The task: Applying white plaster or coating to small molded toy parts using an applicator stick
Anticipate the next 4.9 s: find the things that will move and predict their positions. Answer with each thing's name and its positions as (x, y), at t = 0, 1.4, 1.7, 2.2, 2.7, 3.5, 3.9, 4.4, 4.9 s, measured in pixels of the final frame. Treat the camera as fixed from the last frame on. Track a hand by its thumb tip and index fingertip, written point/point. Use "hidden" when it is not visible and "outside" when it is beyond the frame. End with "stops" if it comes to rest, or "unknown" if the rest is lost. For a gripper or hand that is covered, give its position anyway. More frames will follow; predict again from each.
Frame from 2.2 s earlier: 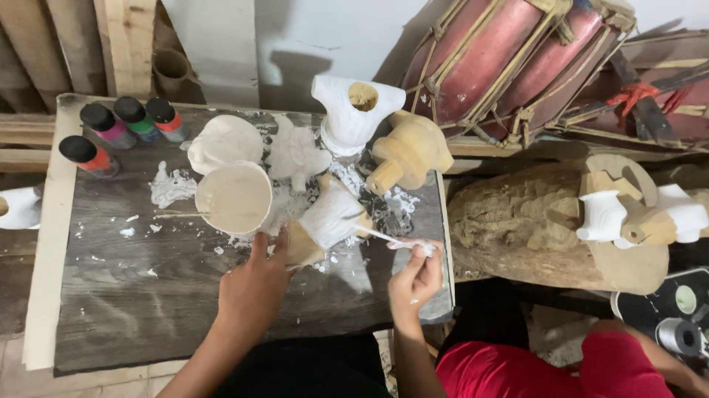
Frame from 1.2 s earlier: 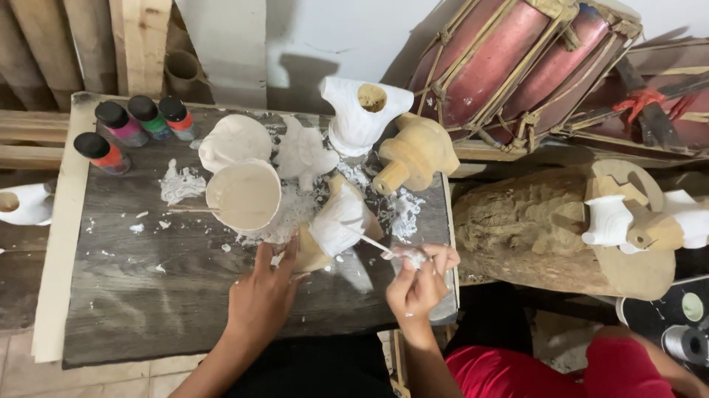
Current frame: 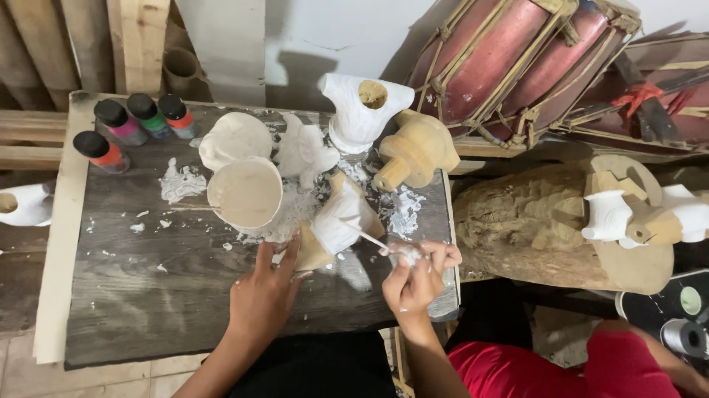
thin white applicator stick: (379, 243) (405, 229) (405, 228) (395, 249) (410, 229) (364, 202) (342, 190) (405, 221) (405, 218)
partly white-coated wooden toy torso: (338, 221) (339, 220) (339, 220) (335, 218) (336, 217) (320, 233) (334, 220) stops
right hand: (406, 254)/(399, 257) (440, 250)/(427, 247) (440, 250)/(427, 246) (425, 265)/(412, 260) (445, 247)/(427, 240) (253, 196)/(260, 205) (394, 167)/(378, 169) (454, 226)/(439, 232) (447, 235)/(433, 238)

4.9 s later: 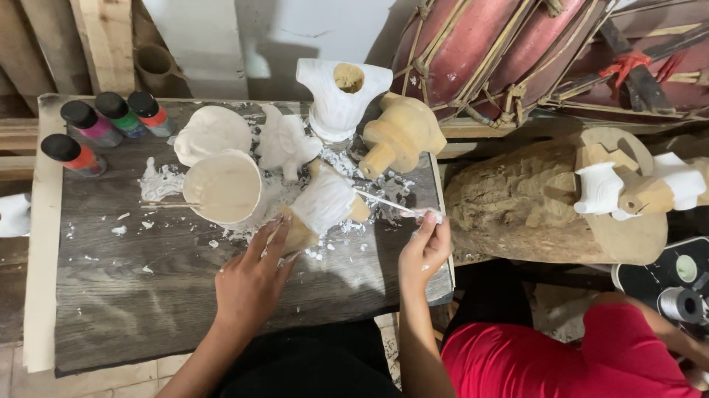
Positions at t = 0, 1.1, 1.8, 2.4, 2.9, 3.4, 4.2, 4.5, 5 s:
thin white applicator stick: (391, 203) (381, 234) (384, 220) (396, 208) (395, 207) (391, 214) (386, 215) (365, 243) (392, 216)
right hand: (433, 218)/(421, 222) (408, 255)/(398, 247) (417, 242)/(407, 232) (434, 222)/(422, 219) (431, 221)/(417, 215) (429, 229)/(416, 222) (419, 229)/(406, 227) (393, 258)/(381, 251) (426, 230)/(415, 228)

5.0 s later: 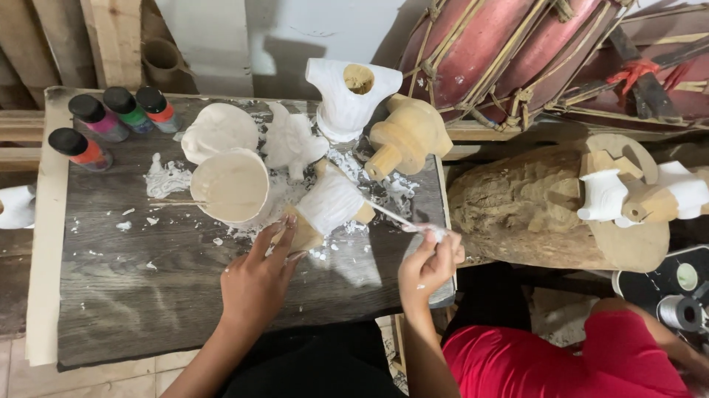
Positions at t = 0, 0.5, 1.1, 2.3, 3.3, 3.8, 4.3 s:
thin white applicator stick: (399, 219) (379, 239) (383, 241) (393, 188) (391, 189) stops
left hand: (302, 254)/(291, 226) (303, 254)/(294, 228) (302, 260)/(295, 235) (294, 260)/(291, 241) stops
right hand: (433, 235)/(421, 231) (407, 250)/(395, 248) (410, 253)/(399, 247) (430, 195)/(414, 195) (428, 196)/(413, 195) (426, 192)/(414, 192) (420, 191)/(408, 194)

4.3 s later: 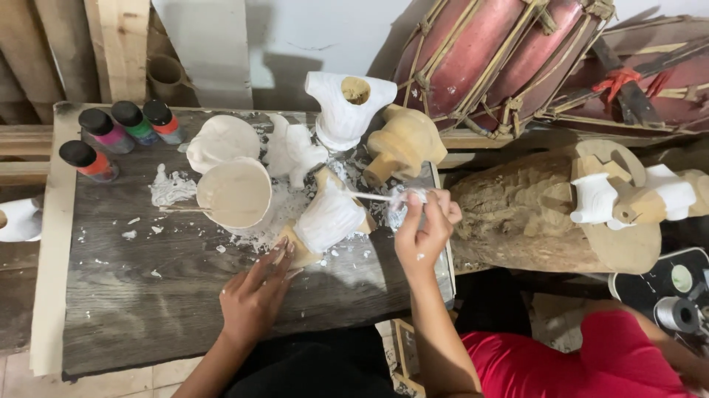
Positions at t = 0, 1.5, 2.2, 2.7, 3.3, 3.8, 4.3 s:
thin white applicator stick: (383, 198) (356, 189) (372, 183) (359, 184) (349, 193) (358, 190) hidden
partly white-coated wooden toy torso: (327, 219) (326, 216) (349, 209) (354, 197) (351, 201) (349, 207) (349, 207)
left hand: (292, 269)/(292, 252) (297, 270)/(283, 239) (330, 251)/(298, 219) (339, 236)/(300, 191) (340, 241)/(295, 194) (326, 282)/(295, 214) (295, 288)/(297, 255)
right hand: (415, 196)/(404, 199) (382, 141)/(372, 156) (406, 126)/(387, 144) (399, 128)/(380, 143) (393, 135)/(372, 149) (414, 137)/(392, 143) (254, 192)/(252, 192)

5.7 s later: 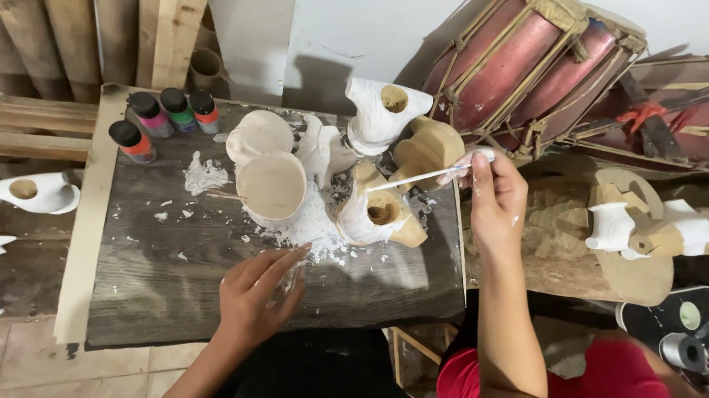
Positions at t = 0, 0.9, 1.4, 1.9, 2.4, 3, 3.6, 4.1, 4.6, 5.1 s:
thin white applicator stick: (425, 176) (413, 170) (406, 174) (396, 194) (397, 171) (413, 198) (407, 163) (402, 173) (383, 179) (367, 176)
left hand: (297, 266)/(305, 249) (356, 255)/(342, 161) (349, 247)/(347, 149) (347, 252)/(345, 146) (346, 247)/(348, 140) (342, 244)/(350, 140) (340, 243)/(344, 137) (340, 241)/(340, 130) (336, 240)/(325, 125) (341, 240)/(328, 123)
right hand: (478, 156)/(459, 166) (463, 168)/(444, 168) (447, 172)/(432, 176) (423, 191)/(416, 196) (425, 171)/(425, 181) (456, 192)/(443, 201) (448, 157)/(434, 165) (437, 169)/(428, 176) (415, 181)/(411, 189) (408, 168)/(400, 185)

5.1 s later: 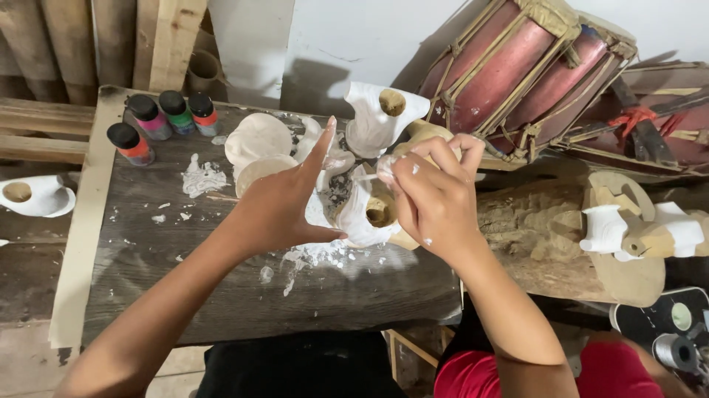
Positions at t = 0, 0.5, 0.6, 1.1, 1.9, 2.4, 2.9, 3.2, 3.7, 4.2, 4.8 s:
thin white applicator stick: (370, 177) (413, 189) (418, 191) (421, 192) (423, 192) (436, 172) (425, 173) (422, 166) (421, 162) (418, 155) (413, 147)
left hand: (343, 240)/(330, 125) (350, 238)/(339, 123) (353, 235)/(341, 119) (357, 234)/(344, 116) (357, 234)/(348, 120) (357, 235)/(348, 121) (357, 234)/(348, 120) (356, 234)/(347, 121) (356, 234)/(347, 119) stops
right hand: (411, 169)/(402, 186) (456, 179)/(440, 193) (460, 186)/(443, 199) (470, 183)/(448, 202) (469, 179)/(449, 190) (485, 160)/(462, 181) (473, 158)/(451, 175) (472, 152)/(451, 170) (470, 147)/(448, 159) (464, 136)/(442, 152) (458, 135)/(438, 156)

